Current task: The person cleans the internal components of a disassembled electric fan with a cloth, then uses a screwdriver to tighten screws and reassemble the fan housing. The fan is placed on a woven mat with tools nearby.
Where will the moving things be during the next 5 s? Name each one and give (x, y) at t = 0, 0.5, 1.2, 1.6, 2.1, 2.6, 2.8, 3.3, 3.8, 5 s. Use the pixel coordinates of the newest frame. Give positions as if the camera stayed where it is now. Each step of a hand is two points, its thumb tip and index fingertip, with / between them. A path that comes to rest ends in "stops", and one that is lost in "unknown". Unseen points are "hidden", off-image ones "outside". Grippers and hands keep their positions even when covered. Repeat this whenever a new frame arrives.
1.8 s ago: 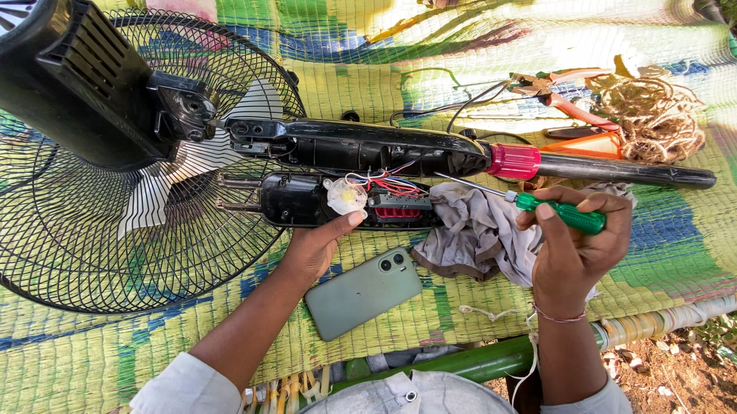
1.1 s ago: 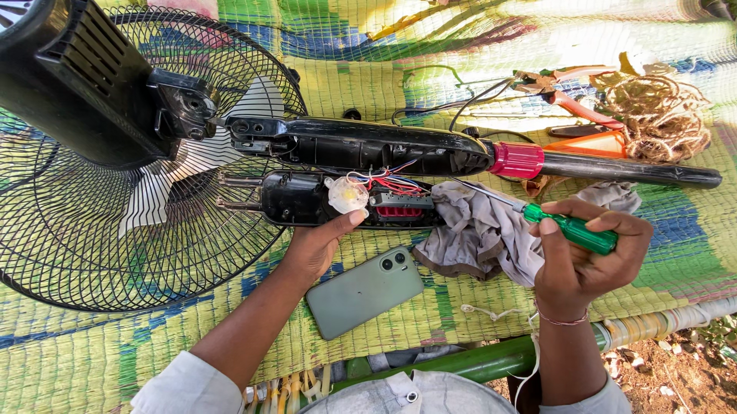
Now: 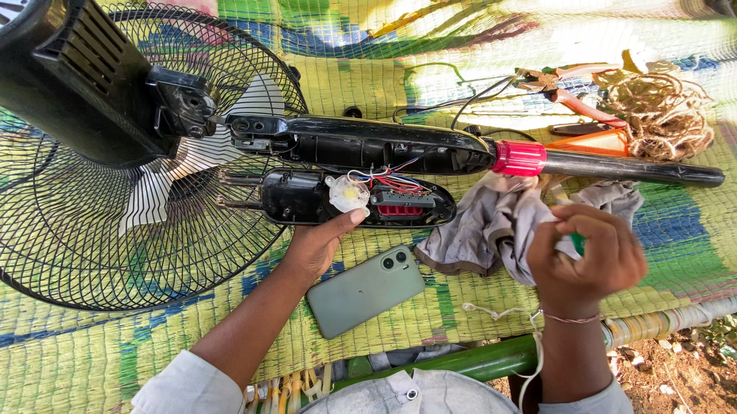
green-handled screwdriver: (572, 238) (532, 239) (539, 232) (539, 231) (542, 228) (510, 232) (488, 207) (484, 206) (476, 226) (329, 214)
right hand: (569, 213)/(568, 224) (545, 249)/(568, 271) (547, 241)/(578, 264) (546, 240)/(579, 261) (548, 237)/(583, 257) (512, 246)/(533, 268) (488, 229)/(497, 243) (483, 228)/(493, 244) (477, 242)/(496, 262) (344, 238)/(358, 243)

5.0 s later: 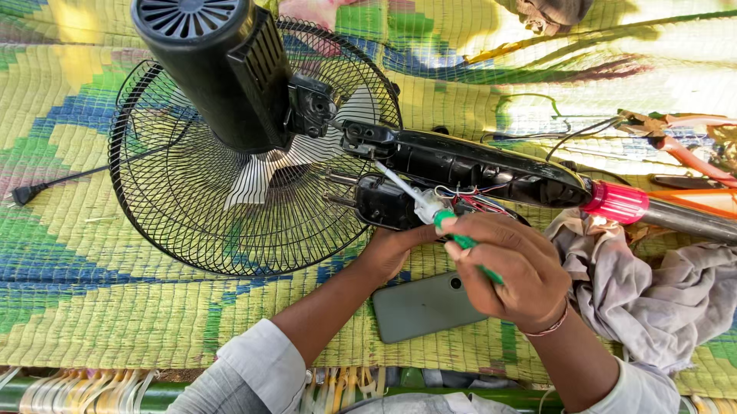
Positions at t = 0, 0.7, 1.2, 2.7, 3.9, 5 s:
green-handled screwdriver: (441, 217) (442, 215) (451, 207) (435, 206) (434, 211) (447, 197)
right hand: (449, 242)/(468, 247) (457, 234)/(474, 235) (474, 219)/(489, 215) (456, 226)/(462, 221) (464, 224)/(476, 215) (471, 224)/(481, 215)

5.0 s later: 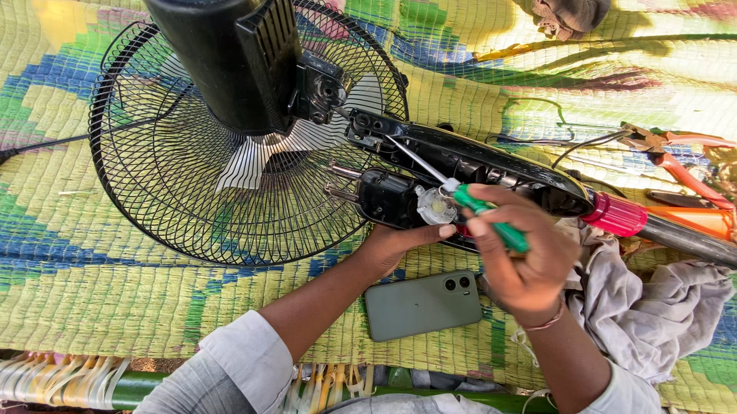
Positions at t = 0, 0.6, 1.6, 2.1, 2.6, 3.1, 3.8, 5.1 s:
green-handled screwdriver: (458, 192) (441, 190) (622, 214) (645, 244) (643, 228) (562, 271) stops
black fan switch panel cover: (438, 208) (434, 207) (436, 209) (434, 209) (436, 211) (434, 211) (437, 212) (445, 228)
left hand: (444, 232)/(443, 202) (440, 232)/(440, 204) (439, 229)/(438, 201) (437, 226)/(436, 196) (438, 228)/(436, 197) (437, 227)/(435, 195) (431, 239)/(434, 204) (468, 249)/(434, 189)
right hand: (481, 221)/(491, 213) (465, 220)/(470, 204) (581, 198)/(595, 202) (631, 245)/(624, 246) (702, 189)/(668, 207) (579, 260)/(585, 254) (612, 190)/(617, 187) (554, 193)/(570, 147)

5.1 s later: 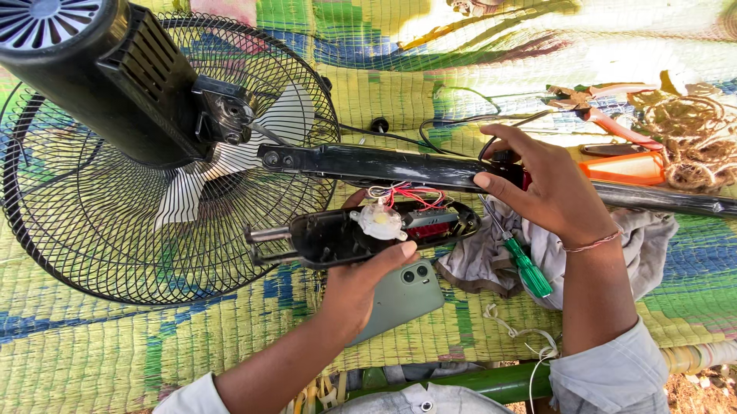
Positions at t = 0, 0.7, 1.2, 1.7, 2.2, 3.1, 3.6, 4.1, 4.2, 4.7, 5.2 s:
black fan switch panel cover: (382, 231) (387, 220) (384, 218) (382, 219) (379, 217) (381, 220) (380, 216) (375, 214) (376, 209) (382, 203) (390, 204)
black fan neck housing with pole: (409, 169) (417, 150) (418, 145) (418, 140) (421, 143) (422, 146) (422, 149) (417, 149) (419, 148) (414, 153) (416, 157)
left hand: (405, 249)/(368, 192) (380, 241)/(359, 181) (385, 241)/(337, 163) (391, 244)/(330, 160) (392, 244)/(321, 163) (392, 240)/(316, 162) (388, 235)/(317, 157) (383, 230)/(312, 156) (376, 223)/(318, 159) (377, 207)/(369, 184) (382, 203)/(370, 179)
right hand: (477, 179)/(489, 130) (510, 130)/(506, 123) (500, 130)/(502, 121) (497, 123)/(500, 118) (497, 120)/(489, 125) (495, 126)/(491, 127) (496, 128)/(489, 129) (467, 198)/(472, 136) (473, 196)/(479, 138) (508, 160)/(487, 146) (510, 160)/(491, 147)

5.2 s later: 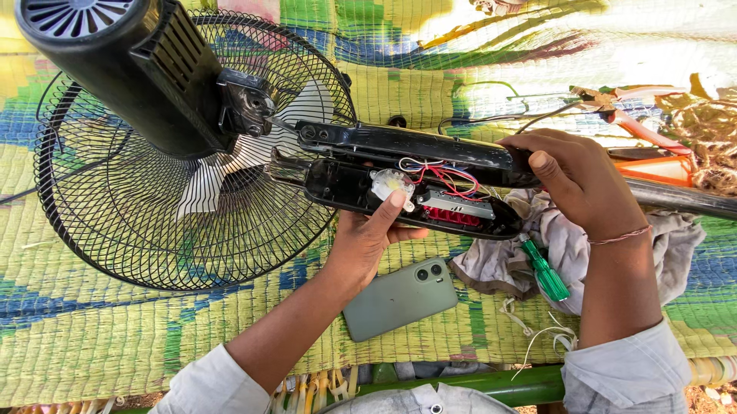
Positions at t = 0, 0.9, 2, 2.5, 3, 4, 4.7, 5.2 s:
black fan switch panel cover: (405, 198) (403, 201) (407, 207) (413, 198) (425, 190) (421, 188) (419, 182) (414, 170)
left hand: (397, 196)/(386, 173) (396, 202)/(397, 186) (403, 206)/(403, 190) (411, 193)/(410, 181) (419, 177)/(406, 167) (419, 163)/(409, 154) (412, 155)/(383, 141) (410, 155)/(393, 141)
right hand: (529, 153)/(509, 142) (532, 146)/(514, 141) (528, 144)/(524, 115) (535, 154)/(537, 130) (542, 146)/(547, 122) (540, 153)/(510, 145) (540, 164)/(505, 148) (464, 220)/(493, 134)

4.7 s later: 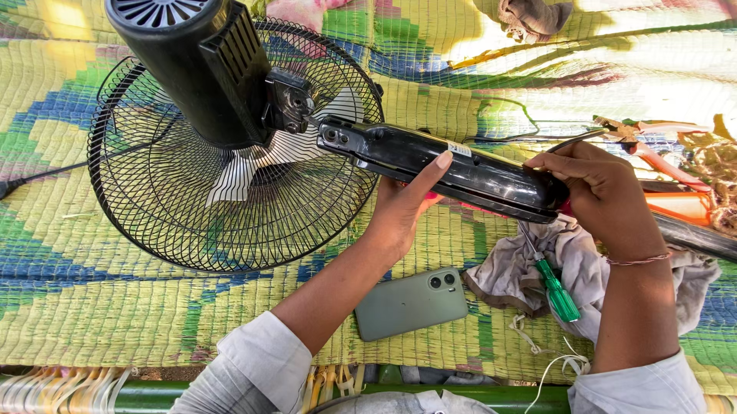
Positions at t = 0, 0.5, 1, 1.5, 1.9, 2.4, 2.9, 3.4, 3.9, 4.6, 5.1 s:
black fan switch panel cover: (447, 192) (444, 180) (444, 187) (435, 188) (435, 188) (437, 184) (436, 185) (430, 190) (440, 187) (432, 187) (431, 193)
left hand: (445, 165)/(414, 151) (444, 164)/(425, 152) (332, 169)/(332, 136) (327, 149)/(335, 115) (335, 159)/(336, 124) (331, 151)/(333, 117) (313, 160)/(309, 133) (325, 173)/(313, 137) (330, 172)/(319, 149) (332, 165)/(313, 133) (331, 170)/(300, 137)
right hand: (567, 185)/(534, 167) (489, 231)/(524, 151) (489, 221)/(518, 160) (486, 224)/(517, 158) (489, 234)/(518, 160) (507, 238)/(524, 160) (510, 211)/(516, 167) (498, 233)/(512, 165) (516, 200)/(517, 172) (501, 223)/(515, 172) (500, 222)/(514, 176)

